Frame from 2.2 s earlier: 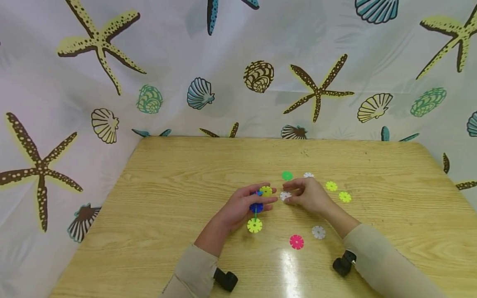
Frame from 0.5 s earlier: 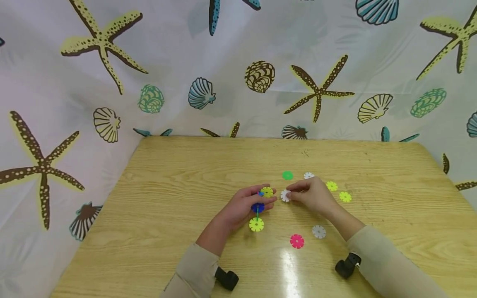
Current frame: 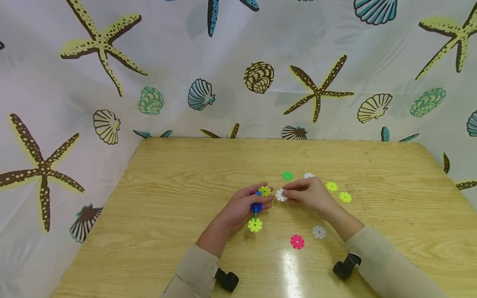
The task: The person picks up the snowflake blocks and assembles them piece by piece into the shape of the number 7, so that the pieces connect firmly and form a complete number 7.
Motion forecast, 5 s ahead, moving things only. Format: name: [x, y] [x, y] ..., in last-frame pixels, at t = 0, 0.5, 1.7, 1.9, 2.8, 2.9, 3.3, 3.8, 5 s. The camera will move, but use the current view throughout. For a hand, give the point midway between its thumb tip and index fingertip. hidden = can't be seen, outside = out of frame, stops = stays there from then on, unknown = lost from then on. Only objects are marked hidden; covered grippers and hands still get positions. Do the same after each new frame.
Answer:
white snowflake block: [281, 195] [278, 195] [275, 196] [276, 196] [273, 193] [273, 193] [271, 195] [271, 196] [272, 200]
right hand: [266, 187] [264, 186] [261, 189] [262, 188] [261, 187] [260, 187] [259, 186] [270, 182] [271, 172]

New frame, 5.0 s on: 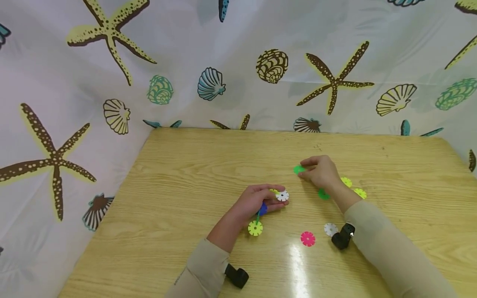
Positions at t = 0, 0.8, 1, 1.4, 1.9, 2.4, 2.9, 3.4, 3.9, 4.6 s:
green snowflake block: [300, 170] [301, 171] [300, 172] [299, 175] [297, 179] [296, 182] [292, 185] [291, 188] stops
right hand: [281, 166] [282, 167] [282, 167] [282, 169] [282, 173] [281, 176] [279, 180] [277, 183] stops

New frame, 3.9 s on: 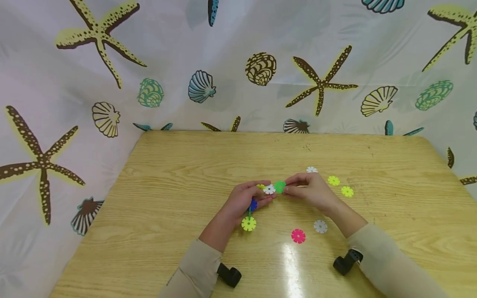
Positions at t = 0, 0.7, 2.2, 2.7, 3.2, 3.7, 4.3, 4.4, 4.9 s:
right hand: [268, 183] [267, 187] [278, 183] [288, 185] stops

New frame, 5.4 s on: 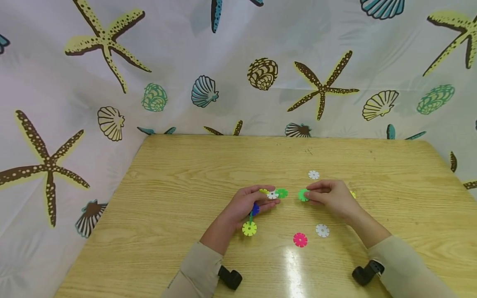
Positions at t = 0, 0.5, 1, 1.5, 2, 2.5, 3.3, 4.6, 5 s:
green snowflake block: [303, 195] [297, 195] [293, 195] [293, 195] [290, 196] [289, 193] [293, 193] stops
right hand: [287, 187] [281, 188] [278, 188] [277, 188] [275, 189] [275, 186] [282, 197] [280, 227] [282, 227]

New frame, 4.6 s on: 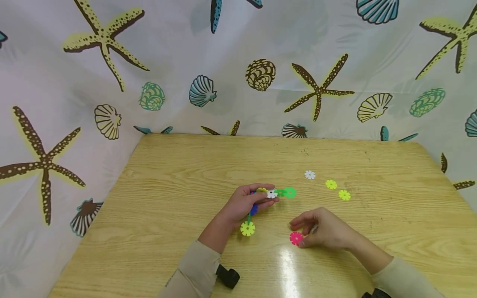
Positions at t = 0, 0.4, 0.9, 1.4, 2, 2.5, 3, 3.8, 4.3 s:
pink snowflake block: [297, 238] [298, 236] [297, 234] [296, 228] [298, 219] [301, 207] [301, 197] [299, 196] [297, 196]
right hand: [277, 226] [278, 226] [277, 224] [277, 217] [280, 209] [283, 200] [283, 191] [280, 191] [277, 190]

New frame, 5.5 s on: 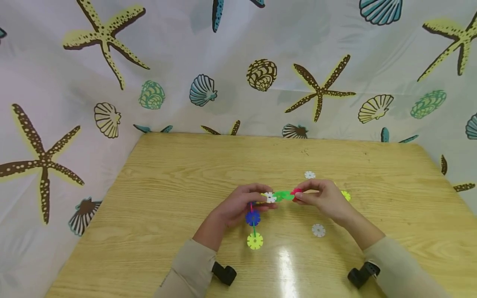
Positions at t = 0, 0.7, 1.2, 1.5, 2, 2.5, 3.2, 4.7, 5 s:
pink snowflake block: [297, 195] [289, 192] stops
right hand: [277, 190] [271, 188] [282, 186] [288, 184] [291, 192] [291, 182] [290, 177] stops

